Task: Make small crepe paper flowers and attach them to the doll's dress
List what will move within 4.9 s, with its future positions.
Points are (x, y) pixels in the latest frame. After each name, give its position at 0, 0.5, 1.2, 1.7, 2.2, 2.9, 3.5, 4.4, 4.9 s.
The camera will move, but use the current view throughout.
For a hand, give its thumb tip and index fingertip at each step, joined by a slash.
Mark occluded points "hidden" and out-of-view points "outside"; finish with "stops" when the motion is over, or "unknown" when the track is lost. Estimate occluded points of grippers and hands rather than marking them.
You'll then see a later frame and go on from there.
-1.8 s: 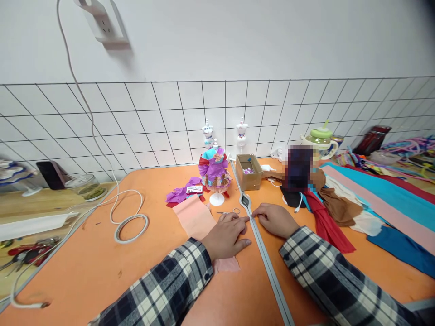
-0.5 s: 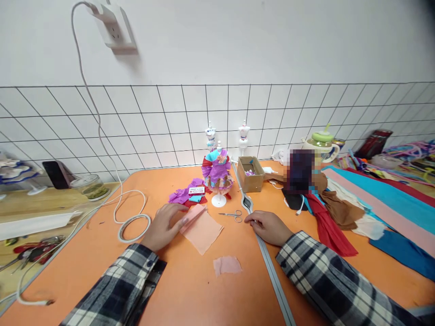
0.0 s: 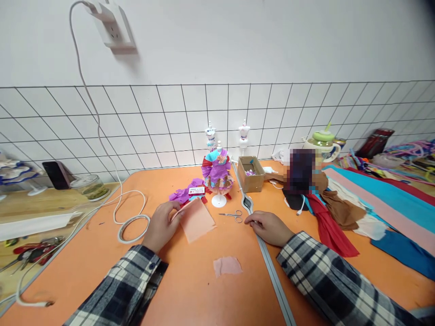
large folded pink crepe paper sheet: (196, 220) (196, 227) (185, 209) (185, 210) (189, 211) (186, 210) (183, 214) stops
small pink crepe paper piece: (228, 265) (228, 265) (226, 258) (219, 246) (222, 249) stops
small pink crepe paper piece: hidden hidden (200, 218) (200, 218) (200, 218) (200, 218) (214, 222) (215, 216) (220, 220)
small metal scissors: (232, 215) (232, 215) (232, 215) (232, 215) hidden hidden hidden (232, 216) (222, 211)
left hand: (182, 213)/(181, 213) (189, 219)/(188, 220) (180, 218)/(180, 217) (186, 214)/(182, 223) (191, 220)/(192, 218) (188, 218)/(189, 219) (211, 228)/(215, 221) (215, 239)/(221, 227) (215, 231)/(218, 222)
right hand: (253, 223)/(245, 224) (254, 223)/(245, 224) (235, 262)/(231, 261) (229, 256)/(219, 254) (219, 226)/(213, 225) (212, 228)/(211, 228) (217, 226)/(215, 226) (241, 216)/(237, 216) (229, 216)/(226, 206)

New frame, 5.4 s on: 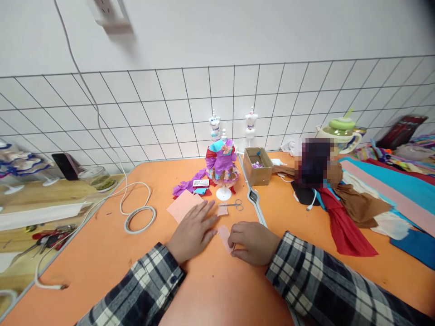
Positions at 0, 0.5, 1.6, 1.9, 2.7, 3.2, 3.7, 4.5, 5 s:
left hand: (213, 230)/(219, 217) (226, 248)/(233, 247) (227, 244)/(230, 247) stops
right hand: (233, 255)/(231, 250) (238, 246)/(235, 247) (233, 241)/(234, 244) (234, 240)/(236, 245) (233, 243)/(234, 243) (235, 241)/(235, 246) (235, 241)/(237, 246) (235, 239)/(235, 243) (235, 239)/(241, 242)

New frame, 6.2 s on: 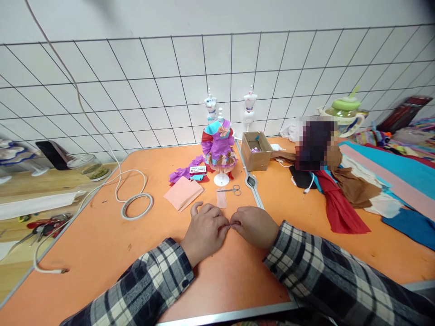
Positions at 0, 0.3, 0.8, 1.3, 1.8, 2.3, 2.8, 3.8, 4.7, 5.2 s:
small pink crepe paper piece: (230, 225) (231, 225) (231, 225) (221, 221) (224, 222) hidden hidden hidden hidden hidden
small pink crepe paper piece: (222, 198) (222, 198) (222, 198) (221, 200) (223, 210) (222, 208) (224, 208) (224, 209) (222, 208) (226, 211)
left hand: (227, 225)/(229, 229) (227, 225)/(228, 227) (227, 225)/(230, 228) (217, 219)/(219, 222) (219, 221)/(225, 223) (220, 221)/(224, 225) (223, 220)/(225, 223) stops
right hand: (233, 223)/(234, 228) (234, 222)/(235, 227) (235, 223)/(234, 227) (227, 208)/(222, 203) (227, 215)/(224, 216) (227, 219)/(223, 218) (226, 219)/(227, 222) stops

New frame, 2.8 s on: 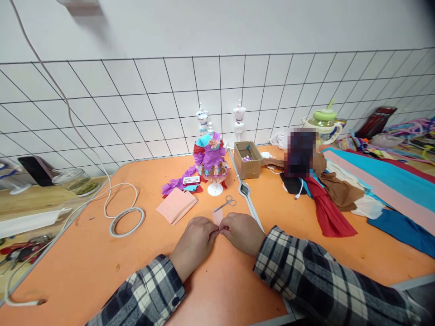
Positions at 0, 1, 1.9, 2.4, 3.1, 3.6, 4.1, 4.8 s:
small pink crepe paper piece: (218, 219) (219, 221) (217, 219) (221, 223) (220, 223) (221, 224) (220, 225) (221, 228)

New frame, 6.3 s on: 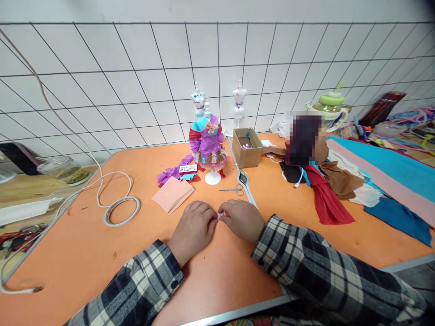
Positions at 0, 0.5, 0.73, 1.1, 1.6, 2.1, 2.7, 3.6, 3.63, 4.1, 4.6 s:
small pink crepe paper piece: (220, 216) (219, 218) (217, 217) (216, 220) (212, 219) (208, 210) (210, 206) (212, 206) (212, 206) (213, 208) (213, 215)
left hand: (216, 219)/(216, 221) (215, 219)/(215, 221) (215, 218)/(215, 220) (214, 221)/(215, 222) (211, 218)/(213, 223) (207, 212)/(209, 215) (207, 209)/(210, 213) (211, 210)/(213, 216) (211, 210)/(213, 216) (211, 210)/(214, 217) (205, 213)/(212, 217)
right hand: (220, 215)/(222, 216) (220, 219)/(223, 220) (220, 217)/(224, 219) (219, 220)/(221, 222) (224, 212)/(221, 209) (252, 191)/(250, 194) (220, 208)/(217, 215) (211, 208)/(214, 215) (211, 208)/(214, 215) (210, 208)/(215, 215) (214, 213)/(213, 211)

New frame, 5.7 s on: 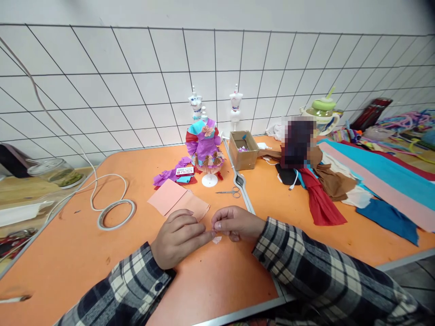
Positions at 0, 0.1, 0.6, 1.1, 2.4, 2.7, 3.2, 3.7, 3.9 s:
small pink crepe paper piece: (217, 237) (217, 238) (217, 238) (214, 222) (211, 219) (209, 214) (212, 215) (213, 218) (213, 221)
left hand: (198, 235)/(215, 235) (200, 237)/(214, 236) (201, 237)/(214, 235) (201, 222)/(211, 222) (212, 220)/(213, 225) (209, 218)/(212, 218) (213, 218)/(215, 222) (212, 222)/(215, 224) (213, 223)/(217, 226)
right hand: (213, 227)/(213, 227) (214, 226)/(211, 226) (214, 220)/(211, 224) (213, 218)/(215, 218) (214, 218)/(215, 219) (215, 218)/(210, 218) (211, 223)/(208, 203) (212, 221)/(210, 215) (215, 223)/(208, 216)

